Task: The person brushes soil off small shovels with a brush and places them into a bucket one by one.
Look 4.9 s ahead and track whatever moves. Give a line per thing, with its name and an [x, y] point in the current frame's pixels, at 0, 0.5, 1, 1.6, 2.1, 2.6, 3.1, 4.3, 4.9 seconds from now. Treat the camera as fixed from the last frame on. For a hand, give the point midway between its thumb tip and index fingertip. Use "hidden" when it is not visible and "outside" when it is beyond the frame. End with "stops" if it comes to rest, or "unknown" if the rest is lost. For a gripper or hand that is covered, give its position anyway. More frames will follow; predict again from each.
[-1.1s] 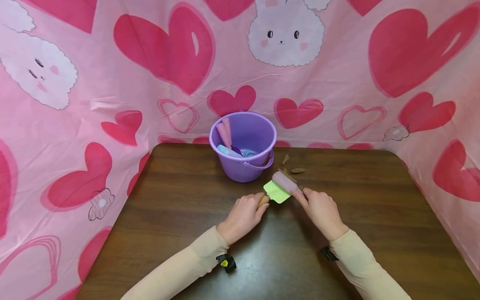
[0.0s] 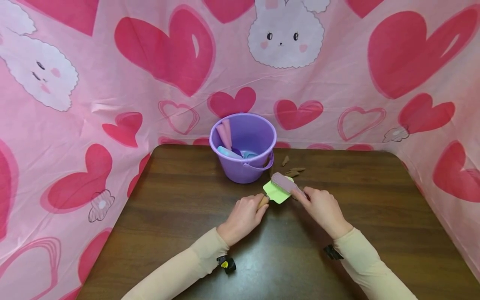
pink scrub brush: [288, 185] [290, 184] [299, 179] [292, 201] [300, 194] [289, 204] [299, 195] [294, 201] [290, 202]
right hand: [301, 200] [303, 199] [309, 193] [298, 212] [302, 206] [293, 213] [300, 206] [296, 212] [294, 214]

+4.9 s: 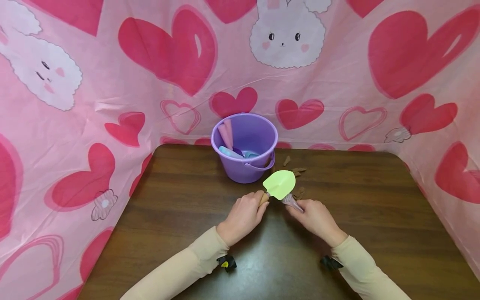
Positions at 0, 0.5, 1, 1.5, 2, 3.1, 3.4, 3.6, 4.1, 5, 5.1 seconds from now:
green shovel with wooden handle: [275, 187] [274, 192] [265, 179] [248, 139] [246, 150] [252, 155] stops
pink scrub brush: [291, 202] [302, 193] [299, 194] [299, 197] [302, 199] [299, 204] [300, 201] [302, 201] [308, 200] [320, 201] [323, 202]
left hand: [267, 205] [266, 208] [250, 193] [236, 149] [239, 149] [236, 152] [233, 152] [232, 157] [235, 186] [232, 200] [232, 200]
right hand: [295, 214] [306, 206] [307, 211] [307, 214] [310, 213] [308, 219] [308, 217] [311, 217] [316, 216] [327, 215] [330, 215]

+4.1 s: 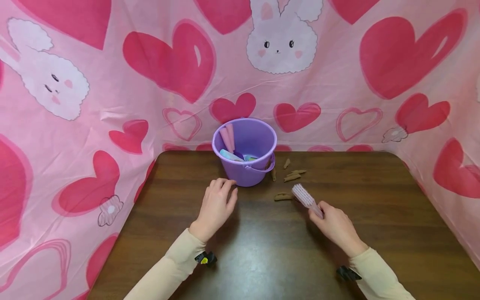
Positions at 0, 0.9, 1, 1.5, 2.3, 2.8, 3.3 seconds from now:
pink scrub brush: [307, 200] [320, 201] [323, 202] [336, 201] [345, 201] [345, 203] hidden
left hand: [235, 188] [233, 202] [233, 202] [233, 202] [233, 204] [232, 206] unknown
right hand: [316, 216] [327, 214] [330, 214] [345, 213] [353, 215] [354, 218] unknown

